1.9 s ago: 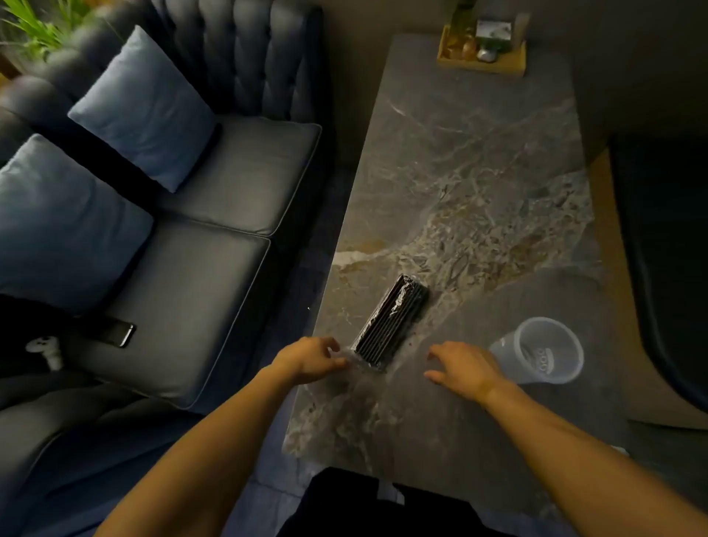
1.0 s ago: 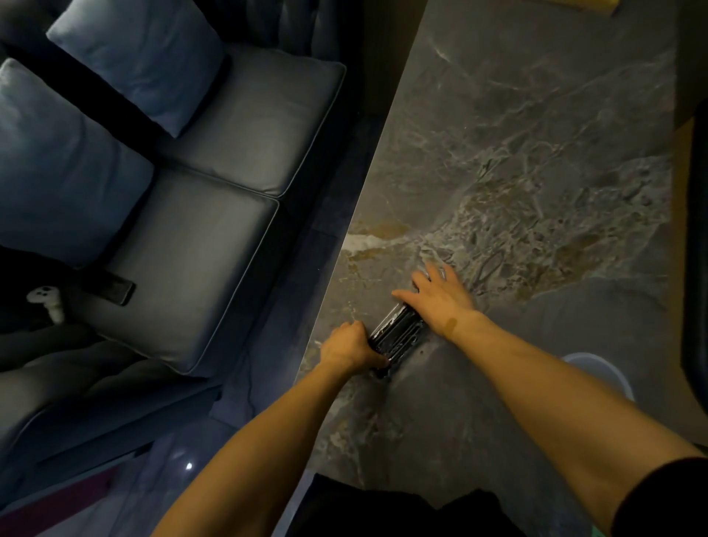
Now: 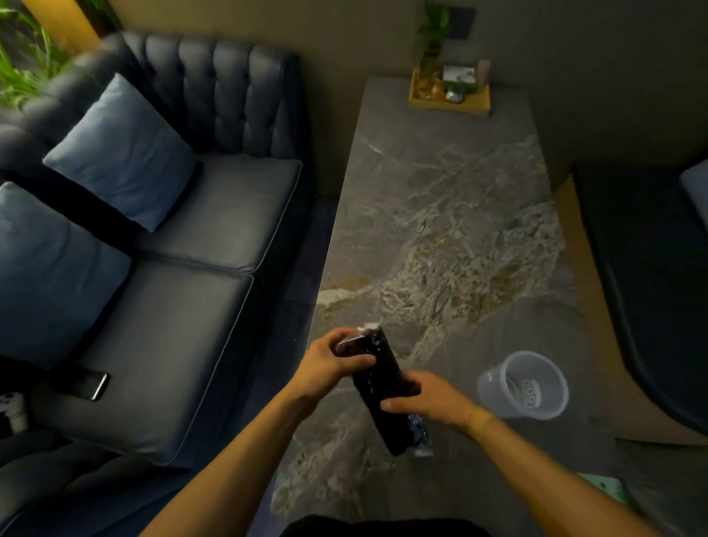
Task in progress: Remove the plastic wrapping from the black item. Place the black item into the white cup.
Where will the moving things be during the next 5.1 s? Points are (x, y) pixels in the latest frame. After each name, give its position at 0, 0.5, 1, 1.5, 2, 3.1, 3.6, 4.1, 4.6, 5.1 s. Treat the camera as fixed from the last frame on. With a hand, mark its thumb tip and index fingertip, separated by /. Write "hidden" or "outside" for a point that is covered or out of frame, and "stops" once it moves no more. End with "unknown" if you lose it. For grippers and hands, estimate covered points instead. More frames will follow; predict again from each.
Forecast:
bundle of black straws: (383, 387) (434, 455) (474, 475) (490, 485) (494, 472) (483, 440) (475, 452) (467, 432) (461, 430) (463, 399)
clear plastic wrapping: (385, 387) (435, 452) (472, 458) (485, 465) (490, 450) (482, 421) (471, 445) (461, 424) (462, 421) (462, 404)
left hand: (374, 366)/(369, 341) (431, 398)/(431, 382) (448, 397)/(459, 394) (454, 370)/(443, 347) (470, 385)/(479, 377) (428, 353)/(426, 354) (444, 358)/(409, 348) (440, 364)/(440, 370) (474, 392)/(454, 401) (447, 387)/(439, 395)
right hand: (383, 406)/(381, 387) (419, 420)/(421, 397) (454, 440)/(456, 397) (462, 452)/(455, 424) (473, 435)/(456, 417) (475, 408)/(463, 391) (460, 424)/(460, 380) (446, 451)/(442, 387) (459, 383)/(460, 382) (479, 388)/(481, 395)

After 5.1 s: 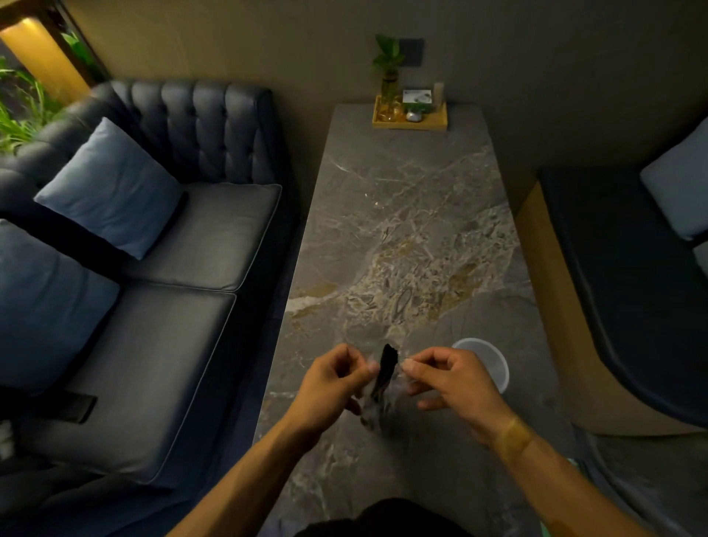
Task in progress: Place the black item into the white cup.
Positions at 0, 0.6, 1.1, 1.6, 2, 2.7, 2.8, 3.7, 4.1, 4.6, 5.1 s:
bundle of black straws: (385, 374) (391, 382) (462, 418) (430, 425) (386, 389) (356, 382) (363, 383) (403, 383) (424, 368) (447, 358) (472, 353)
clear plastic wrapping: (385, 379) (390, 387) (461, 412) (426, 414) (386, 364) (378, 364) (386, 366) (416, 364) (430, 348) (449, 328) (476, 311)
left hand: (375, 366)/(369, 374) (368, 352)/(366, 353) (455, 391)/(442, 398) (352, 432)/(349, 412) (311, 397)/(324, 388) (297, 355)/(307, 349) (301, 356)/(312, 348) (344, 343)/(354, 338) (378, 308)/(390, 311) (422, 273)/(422, 276) (491, 247)/(482, 256)
right hand: (406, 366)/(406, 372) (427, 343)/(444, 346) (429, 357)/(433, 371) (429, 340)/(428, 344) (473, 299)/(467, 309) (502, 335)/(493, 345) (508, 337)/(501, 347) (508, 349)/(505, 352) (508, 346)/(507, 350) (512, 349)/(511, 351) (519, 355)/(521, 356)

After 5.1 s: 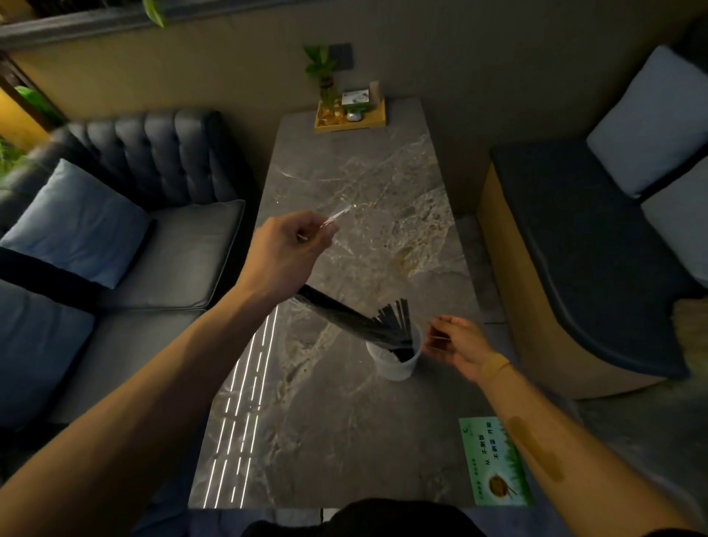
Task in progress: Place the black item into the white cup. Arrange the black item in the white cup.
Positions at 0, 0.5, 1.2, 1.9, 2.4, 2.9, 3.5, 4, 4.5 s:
bundle of black straws: (365, 324) (385, 327) (397, 327) (397, 326) (399, 329) (405, 326) (411, 328) (410, 328) (403, 324)
clear plastic wrapping: (365, 286) (386, 282) (387, 276) (372, 263) (374, 272) (371, 261) (378, 272) (386, 271) (402, 271)
left hand: (337, 222)/(336, 232) (382, 219)/(377, 225) (382, 204)/(379, 211) (362, 194)/(360, 200) (357, 205)/(355, 214) (339, 194)/(337, 209) (348, 209)/(347, 223) (375, 206)/(376, 207) (393, 218)/(399, 213)
right hand: (431, 324)/(430, 324) (441, 333)/(442, 336) (434, 324)/(432, 325) (426, 321)/(424, 322) (433, 326)/(432, 327) (441, 307)/(441, 307) (454, 315)/(452, 313) (432, 317)/(426, 318) (430, 320)/(427, 319)

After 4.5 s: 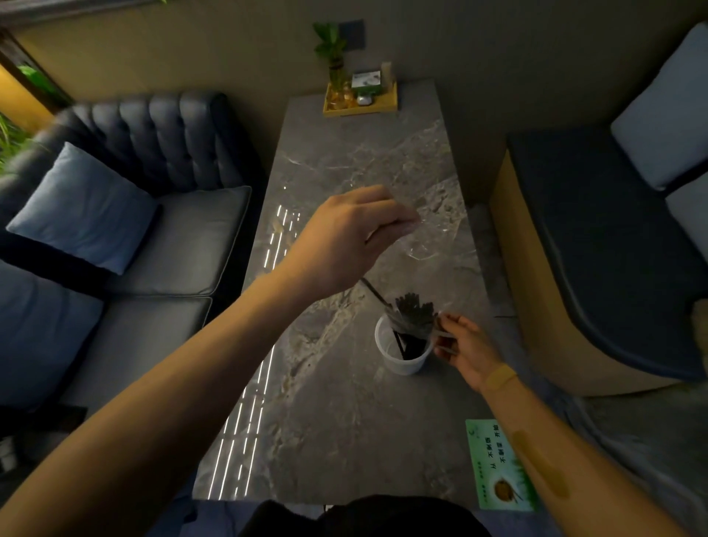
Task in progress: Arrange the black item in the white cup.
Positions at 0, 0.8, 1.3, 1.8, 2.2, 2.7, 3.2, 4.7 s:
clear plastic wrapping: (412, 271) (394, 253) (392, 237) (373, 224) (260, 308) (230, 392) (233, 394) (279, 357)
left hand: (405, 220)/(411, 213) (383, 177)/(385, 172) (390, 142)/(389, 143) (352, 134)/(351, 139) (177, 291)/(187, 296) (211, 444)/(210, 444) (223, 439)/(215, 464) (397, 357)/(369, 306)
right hand: (439, 320)/(436, 320) (440, 319)/(438, 320) (443, 313)/(441, 315) (449, 301)/(447, 302) (371, 270)/(368, 275) (296, 322)/(299, 317) (304, 332)/(310, 311) (428, 362)/(443, 304)

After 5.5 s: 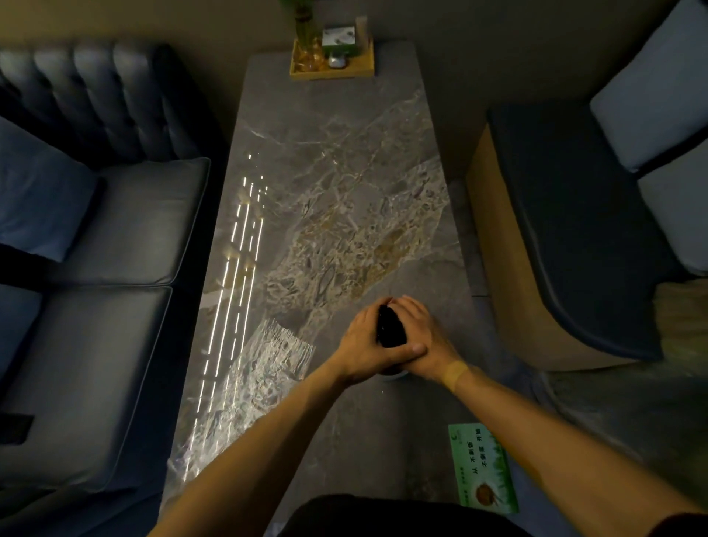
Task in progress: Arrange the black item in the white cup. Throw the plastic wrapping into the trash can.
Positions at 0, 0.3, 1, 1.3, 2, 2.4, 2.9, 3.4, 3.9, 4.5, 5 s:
bundle of black straws: (389, 328) (390, 327) (389, 332) (392, 338) (376, 339) (377, 334) (384, 346) (384, 344) (381, 339) (373, 336) (374, 333)
left hand: (423, 348)/(390, 299) (419, 346)/(390, 300) (419, 350)/(392, 307) (420, 351)/(401, 318) (398, 345)/(382, 319) (400, 343)/(380, 311) (385, 301)/(379, 304) (365, 316)/(362, 315) (357, 321)/(357, 324) (340, 315)/(344, 319) (342, 339)/(357, 321)
right hand: (379, 349)/(388, 303) (376, 334)/(380, 318) (377, 362)/(393, 316) (384, 355)/(390, 327) (374, 366)/(381, 324) (369, 372)/(386, 306) (378, 379)/(397, 309) (375, 375)/(394, 310) (367, 369)/(387, 311) (360, 356)/(375, 323) (360, 360)/(376, 314)

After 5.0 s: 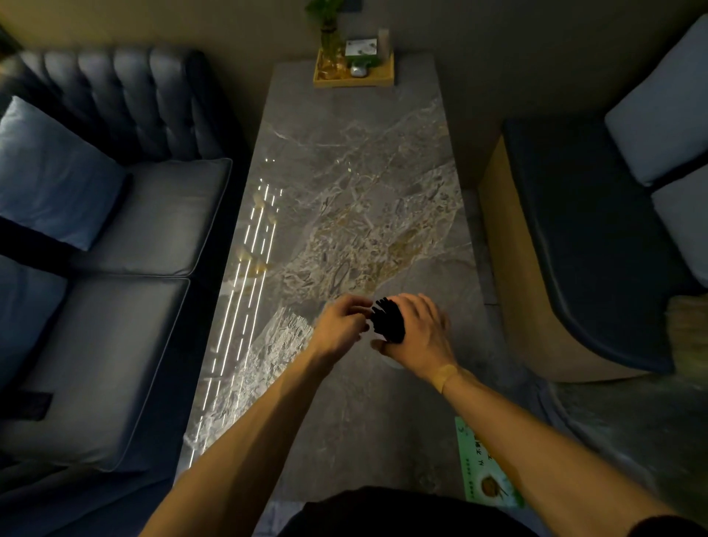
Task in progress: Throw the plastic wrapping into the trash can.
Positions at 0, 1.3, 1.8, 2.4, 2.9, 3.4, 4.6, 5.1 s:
clear plastic wrapping: (258, 365) (258, 365) (258, 365) (264, 384) (264, 382) (288, 375) outside outside
left hand: (357, 323)/(371, 307) (315, 426)/(314, 410) (191, 422)/(189, 407) (222, 432)/(221, 411) (228, 440)/(222, 433) (234, 384)/(236, 347) outside outside
right hand: (373, 345)/(389, 303) (409, 425)/(407, 404) (312, 415)/(323, 387) (275, 407)/(297, 400) (281, 397)/(289, 395) (311, 383)/(316, 377) outside unknown

